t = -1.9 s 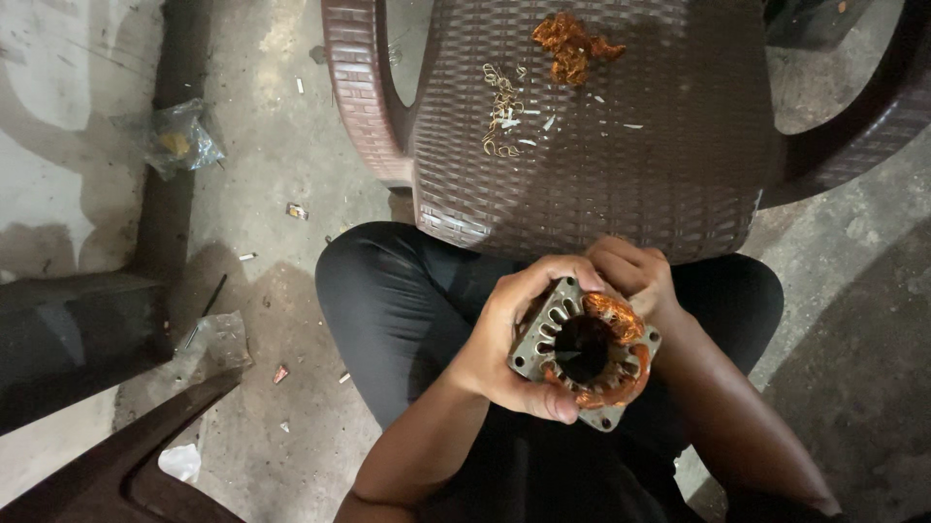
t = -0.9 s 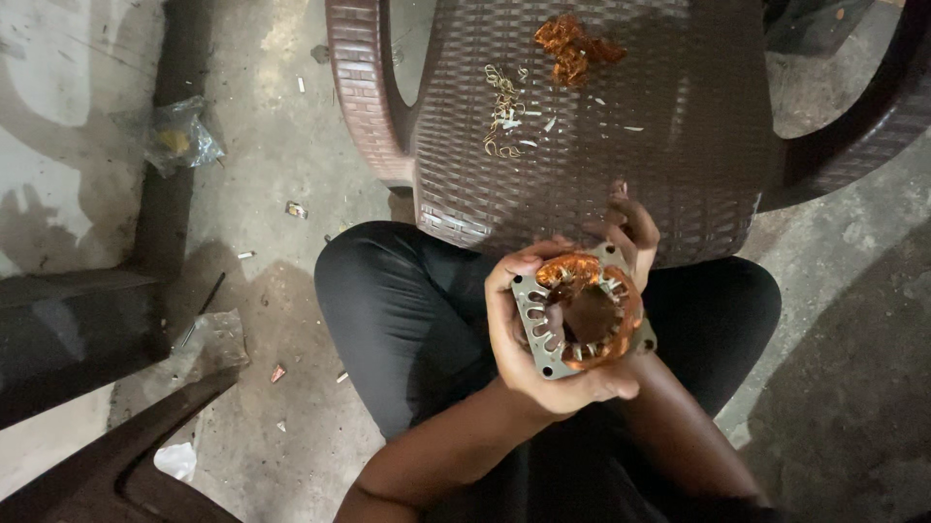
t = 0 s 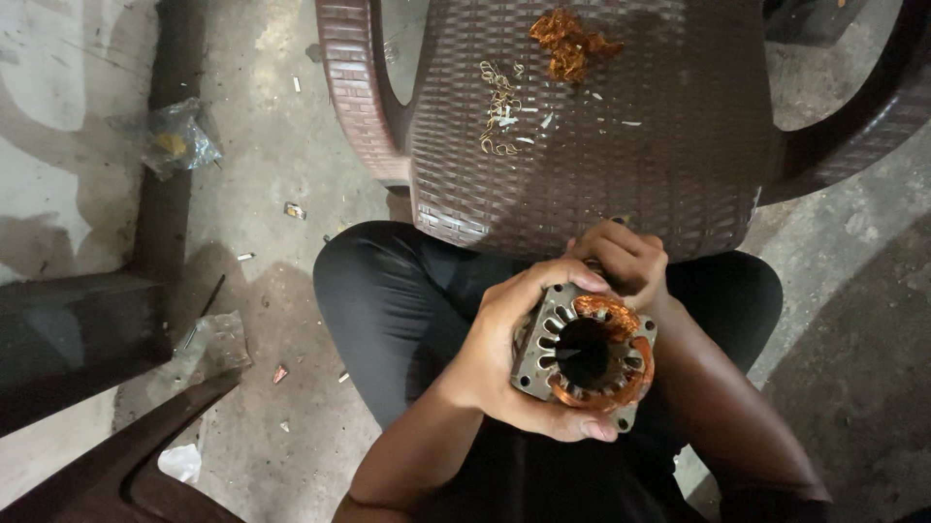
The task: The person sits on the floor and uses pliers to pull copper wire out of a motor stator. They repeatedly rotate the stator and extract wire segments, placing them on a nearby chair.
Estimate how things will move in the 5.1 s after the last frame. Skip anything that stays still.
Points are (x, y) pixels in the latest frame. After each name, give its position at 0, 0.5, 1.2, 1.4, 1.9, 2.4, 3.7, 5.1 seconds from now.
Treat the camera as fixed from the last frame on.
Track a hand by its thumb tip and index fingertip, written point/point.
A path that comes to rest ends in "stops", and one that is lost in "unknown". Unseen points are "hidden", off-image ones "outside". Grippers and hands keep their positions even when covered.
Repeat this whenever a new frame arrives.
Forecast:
motor stator with copper windings: (585, 354) (577, 321) (587, 322) (597, 324) (596, 321) (598, 326) (585, 380) (598, 347)
metal pliers: (596, 266) (635, 297) (691, 343) (696, 340) (688, 335) (693, 325) (708, 353) (689, 367)
left hand: (594, 430)/(589, 287) (604, 407)/(560, 262) (630, 377)/(574, 270) (640, 381)/(589, 278) (641, 374)/(587, 280) (632, 384)/(591, 280) (579, 450)/(610, 311) (626, 423)/(593, 294)
right hand: (565, 243)/(576, 253) (559, 342)/(551, 289) (712, 404)/(703, 375) (713, 393)/(713, 379) (701, 378)/(698, 361) (708, 366)/(722, 361) (696, 331)/(713, 310) (709, 419)/(716, 418)

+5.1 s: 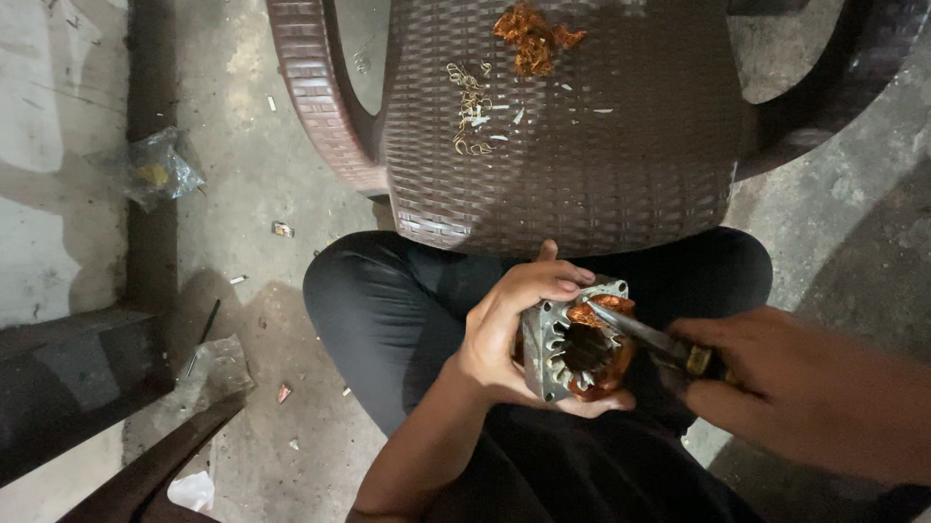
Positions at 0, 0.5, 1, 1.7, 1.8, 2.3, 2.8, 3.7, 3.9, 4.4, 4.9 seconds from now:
metal pliers: (678, 350) (688, 352) (680, 349) (675, 336) (674, 333) (674, 327) (685, 335) (686, 363) (684, 360) (672, 356) (678, 352)
left hand: (614, 414)/(567, 288) (614, 408)/(582, 306) (623, 410)/(581, 300) (618, 419)/(589, 293) (612, 426)/(589, 295) (602, 430)/(583, 287) (612, 421)/(580, 276) (609, 387)/(596, 304) (594, 415)/(595, 297) (579, 426)/(595, 292) (576, 398)/(604, 286)
right hand: (701, 400)/(709, 398) (667, 408)/(691, 396) (654, 400)/(665, 397) (656, 367)/(666, 353) (662, 362)/(676, 352) (671, 342)/(689, 319) (689, 369)/(682, 328) (685, 415)/(701, 415) (687, 419)/(703, 387) (678, 407)/(692, 372) (690, 379)/(707, 352)

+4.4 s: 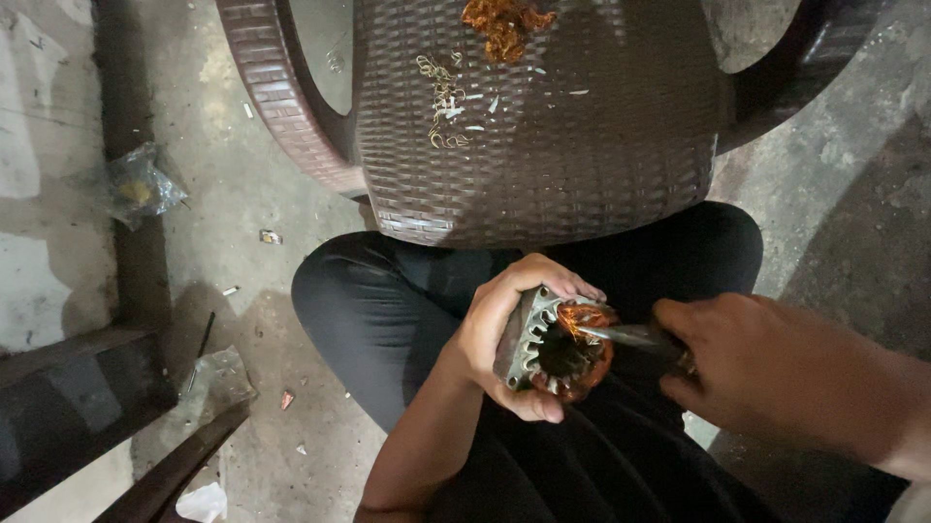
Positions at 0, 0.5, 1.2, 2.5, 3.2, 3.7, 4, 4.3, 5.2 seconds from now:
motor stator with copper windings: (556, 344) (558, 337) (553, 306) (569, 330) (576, 322) (591, 321) (595, 312) (597, 308) (586, 294)
metal pliers: (658, 341) (663, 336) (692, 298) (606, 363) hidden hidden hidden hidden hidden
left hand: (561, 421)/(569, 284) (556, 392)/(579, 277) (557, 396)/(537, 243) (588, 392)/(549, 275) (592, 390)/(545, 256) (610, 386)/(574, 256) (621, 382)/(569, 253) (621, 377)/(572, 250) (618, 356)/(562, 235)
right hand: (665, 392)/(679, 355) (676, 363)/(691, 334) (677, 333)/(650, 300) (595, 380)/(574, 356) (575, 383)/(571, 379) (540, 298)/(534, 267) (544, 295)/(543, 258) (548, 305)/(552, 264) (566, 307)/(564, 274)

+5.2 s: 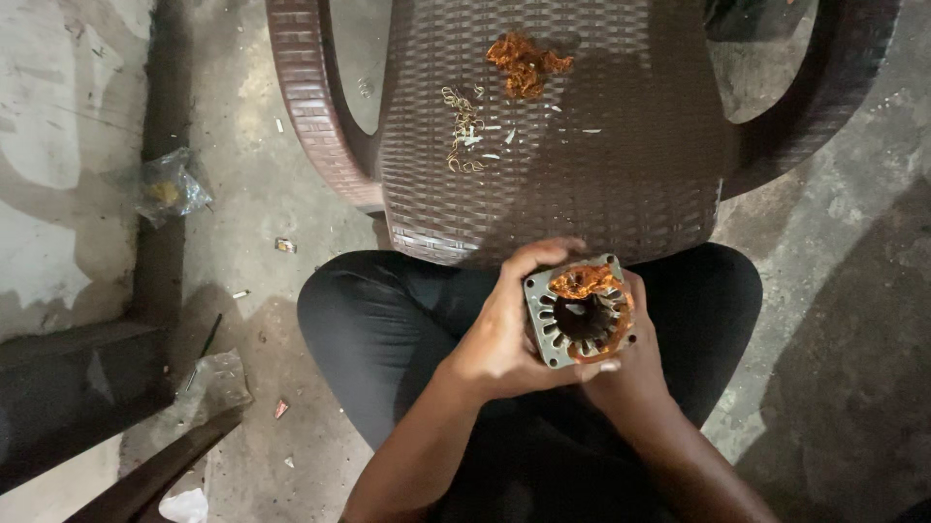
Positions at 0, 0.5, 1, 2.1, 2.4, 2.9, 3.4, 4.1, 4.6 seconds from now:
motor stator with copper windings: (580, 311) (568, 300) (566, 310) (543, 326) (522, 327) (521, 336) (538, 343) (541, 349) (547, 333)
left hand: (608, 374)/(561, 254) (601, 354)/(536, 244) (603, 369)/(541, 252) (553, 414)/(529, 243) (480, 371)/(519, 263) (493, 354)/(519, 279) (502, 357)/(526, 277) (510, 351)/(554, 289) (510, 336)/(552, 278)
right hand: (564, 328)/(564, 296) (556, 331)/(562, 289) (545, 324)/(558, 286) (532, 348)/(538, 294) (515, 350)/(520, 321) (527, 363)/(530, 319) (544, 355)/(547, 315) (553, 354)/(550, 320) (563, 352)/(570, 314)

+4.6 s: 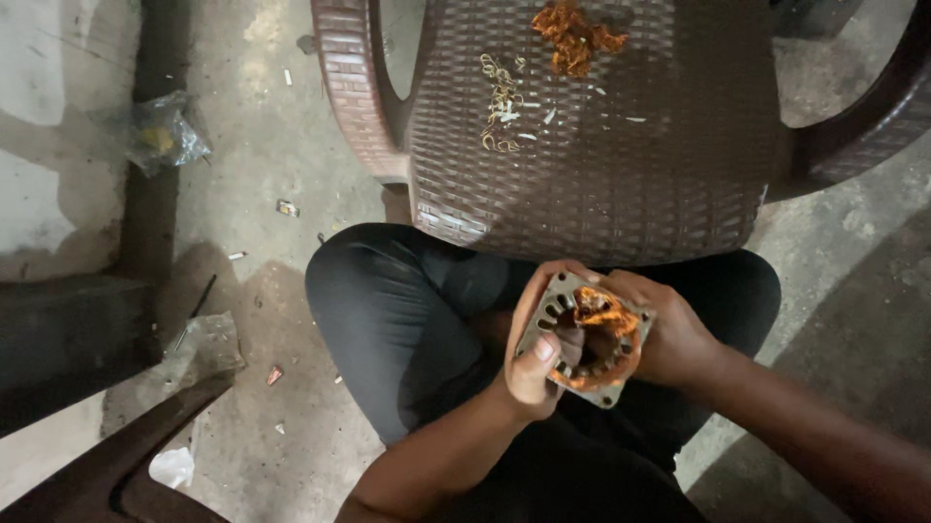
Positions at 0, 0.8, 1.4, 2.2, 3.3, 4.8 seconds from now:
left hand: (550, 340)/(588, 276) (599, 443)/(547, 276) (615, 432)/(537, 270) (578, 388)/(563, 274) (542, 363)/(586, 277) (534, 454)/(566, 276)
right hand: (582, 350)/(591, 311) (545, 332)/(582, 267) (564, 288)/(589, 242) (581, 285)/(588, 286) (583, 296)/(597, 288) (558, 294)/(568, 246)

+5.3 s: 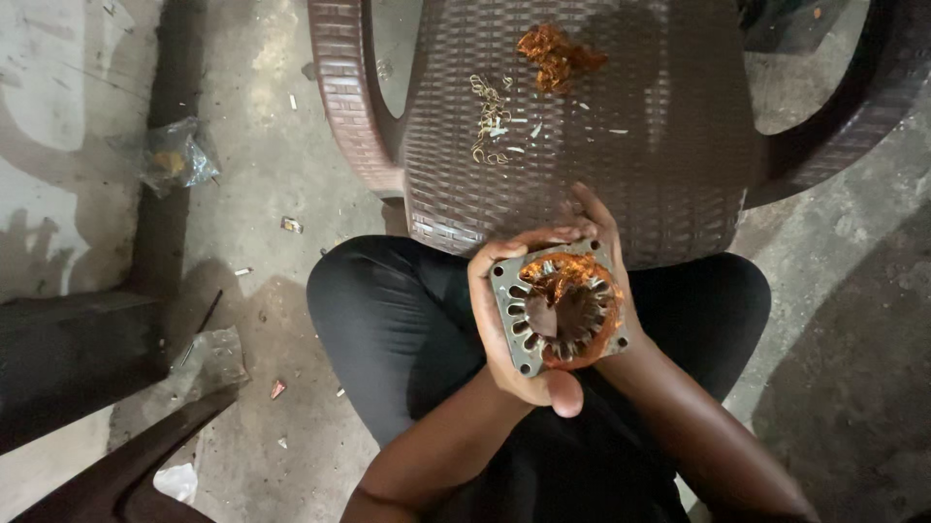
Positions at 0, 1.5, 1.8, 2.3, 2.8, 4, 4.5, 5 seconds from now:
motor stator with copper windings: (560, 308) (550, 311) (555, 322) (554, 330) (551, 323) (568, 323) (568, 319) (568, 312)
metal pliers: hidden hidden hidden (591, 259) (586, 254) (669, 334) (665, 310) (650, 297)
left hand: (563, 421)/(517, 247) (492, 345)/(536, 242) (486, 346)/(543, 245) (459, 307)/(565, 254) (452, 321)/(562, 256) (569, 409)/(549, 260) (592, 411)/(551, 261) (615, 408)/(541, 260)
right hand: (572, 244)/(572, 198) (554, 277)/(565, 251) (563, 276)/(583, 251) (560, 259)/(595, 249) (557, 259)/(575, 242) (678, 386)/(681, 369) (666, 348)/(706, 338) (648, 336)/(685, 309)

